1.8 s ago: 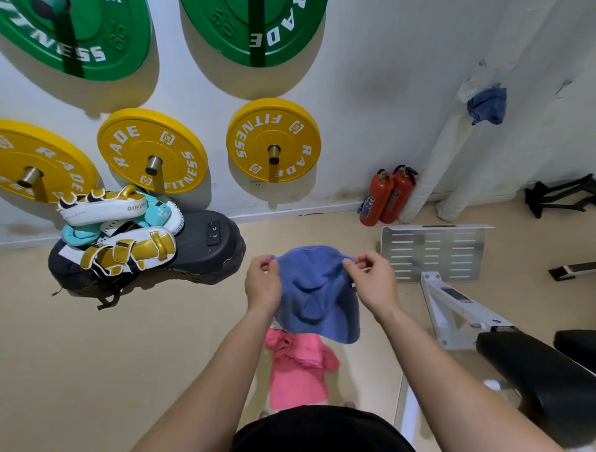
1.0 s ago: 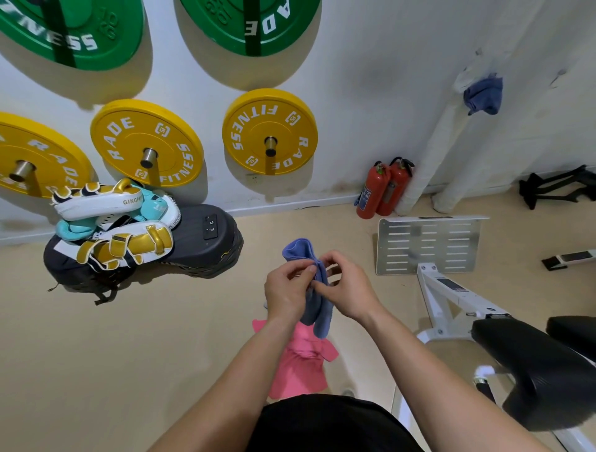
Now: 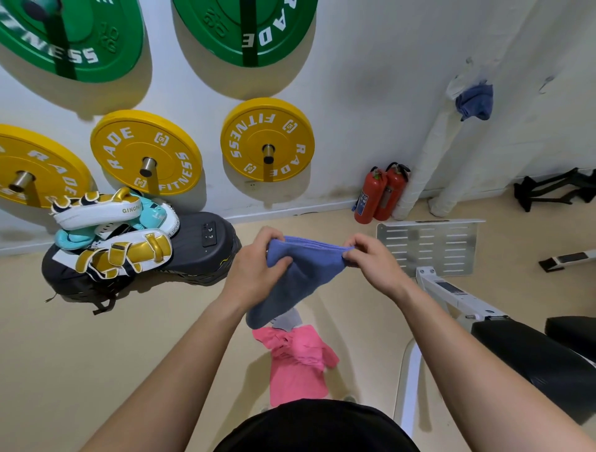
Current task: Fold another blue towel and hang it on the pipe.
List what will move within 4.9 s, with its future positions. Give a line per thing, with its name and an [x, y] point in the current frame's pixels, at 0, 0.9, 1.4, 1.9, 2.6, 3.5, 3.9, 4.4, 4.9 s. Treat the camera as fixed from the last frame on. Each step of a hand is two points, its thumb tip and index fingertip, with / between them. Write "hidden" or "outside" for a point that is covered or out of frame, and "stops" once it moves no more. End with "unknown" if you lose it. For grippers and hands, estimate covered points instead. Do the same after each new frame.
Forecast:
blue towel: [298, 273] [314, 234] [304, 238] [309, 267] [295, 269] [277, 279] [344, 246] [458, 152] [491, 107]
left hand: [286, 260]/[282, 245] [302, 286]/[299, 280] [235, 234]/[239, 247] [280, 239]/[275, 250] [296, 240]/[293, 250] [255, 247]/[254, 257] [325, 219]/[325, 229] [437, 137]/[437, 144] [475, 92]/[469, 102]
right hand: [344, 258]/[347, 258] [312, 169]/[313, 173] [378, 205]/[382, 214] [340, 236]/[341, 247] [307, 264]/[290, 260] [295, 272]/[306, 270] [355, 240]/[365, 234] [475, 141]/[477, 148] [509, 102]/[509, 106]

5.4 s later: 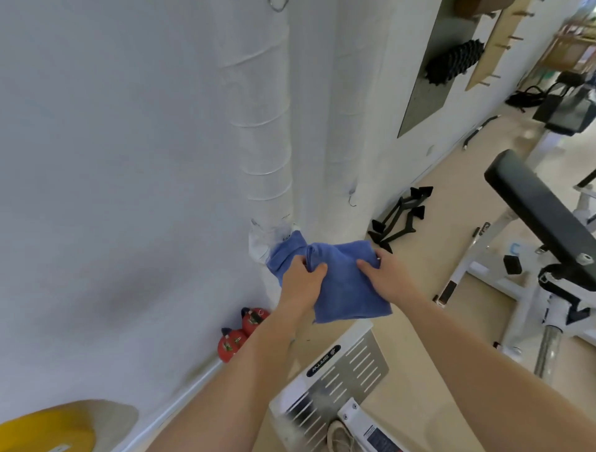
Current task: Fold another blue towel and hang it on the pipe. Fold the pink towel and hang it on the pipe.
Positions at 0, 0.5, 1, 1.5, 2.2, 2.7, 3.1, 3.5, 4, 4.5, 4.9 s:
blue towel: [345, 281] [361, 205] [353, 212] [361, 207] [357, 210] [351, 210] stops
left hand: [322, 263]/[317, 266] [344, 201]/[338, 205] [343, 210]/[337, 213] [354, 201]/[351, 203] [342, 203]/[343, 202] [336, 208]/[326, 201] [271, 295]/[258, 287] outside unknown
right hand: [359, 261]/[365, 261] [369, 195]/[371, 195] [358, 205]/[361, 202] [360, 194]/[357, 199] [364, 197]/[362, 201] [362, 202]/[365, 209] [308, 259]/[314, 268] outside outside outside outside

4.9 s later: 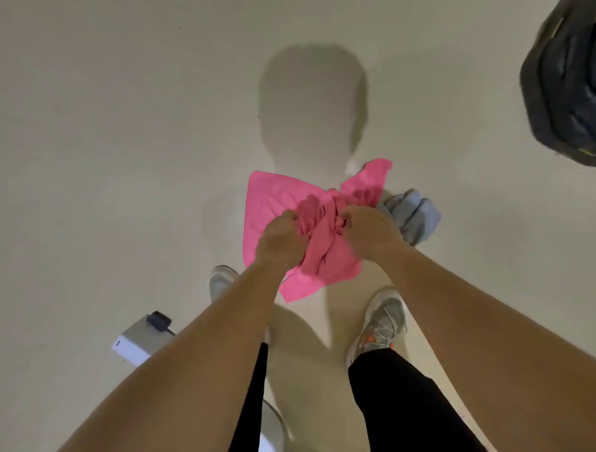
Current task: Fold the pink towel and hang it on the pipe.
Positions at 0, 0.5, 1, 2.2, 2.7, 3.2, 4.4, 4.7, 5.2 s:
pink towel: [284, 216] [288, 223] [315, 235] hidden hidden hidden hidden hidden hidden
left hand: [307, 234]/[298, 217] [323, 206]/[322, 213] [316, 202]/[306, 232] unknown
right hand: [346, 222]/[340, 225] [334, 207]/[337, 203] [360, 243]/[368, 257] unknown

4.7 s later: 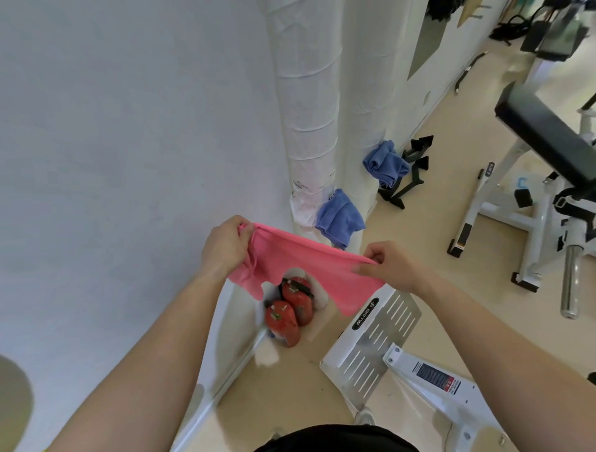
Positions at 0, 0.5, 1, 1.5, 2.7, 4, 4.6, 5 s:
pink towel: [305, 263] [314, 307] [297, 328] [320, 317] [294, 307] [299, 299] [322, 265] [302, 284]
left hand: [249, 226]/[250, 231] [266, 267]/[273, 261] [299, 277]/[303, 282] [303, 278]/[309, 274] [267, 264]/[277, 254] [221, 274]/[228, 272] [250, 288]/[255, 283] [225, 256]/[228, 252]
right hand: [353, 269]/[370, 270] [331, 286]/[338, 286] [317, 296]/[303, 285] [312, 274]/[311, 275] [312, 292]/[308, 290] [340, 275]/[340, 269] [344, 214]/[341, 215] [356, 233]/[373, 243]

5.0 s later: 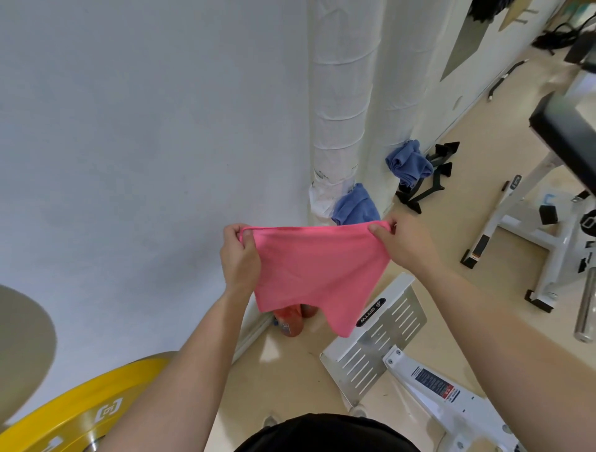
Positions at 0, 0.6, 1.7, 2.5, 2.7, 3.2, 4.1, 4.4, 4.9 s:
pink towel: [316, 268] [320, 293] [316, 297] [319, 265] [332, 251] [332, 283] [350, 290] [343, 260] [355, 170]
left hand: [245, 233]/[247, 230] [321, 274]/[323, 267] [296, 273]/[297, 273] [314, 292]/[304, 279] [300, 297]/[296, 295] [268, 263]/[264, 266] [326, 293]/[340, 283] [323, 270]/[310, 250] [334, 147]/[314, 141]
right hand: [374, 225]/[391, 236] [328, 269]/[317, 274] [351, 268]/[348, 275] [305, 205]/[308, 214] [349, 180]/[352, 188] [390, 252]/[388, 260] [349, 282]/[349, 276] [343, 238]/[345, 242] [371, 123]/[375, 129]

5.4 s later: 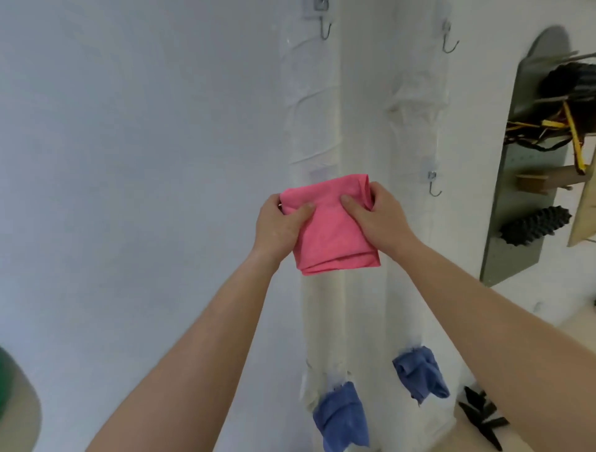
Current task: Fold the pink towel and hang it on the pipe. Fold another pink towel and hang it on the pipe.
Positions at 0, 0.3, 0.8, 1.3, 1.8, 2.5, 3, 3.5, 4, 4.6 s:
pink towel: [331, 224] [343, 199] [340, 227] [353, 229] [347, 230] [352, 227] [349, 231] [352, 229] [359, 220] hidden
left hand: [312, 204]/[298, 199] [309, 179]/[293, 172] [314, 223]/[297, 219] [340, 223]/[329, 218] [331, 228]/[326, 217] [327, 211]/[321, 193] [333, 234]/[330, 211] [331, 218]/[327, 200] [240, 243]/[230, 223] unknown
right hand: [344, 194]/[352, 198] [345, 180]/[349, 184] [347, 222]/[353, 207] [344, 220]/[346, 231] [340, 232]/[341, 221] [353, 207]/[345, 194] [346, 234]/[333, 206] [340, 204]/[338, 186] [267, 220]/[262, 196] unknown

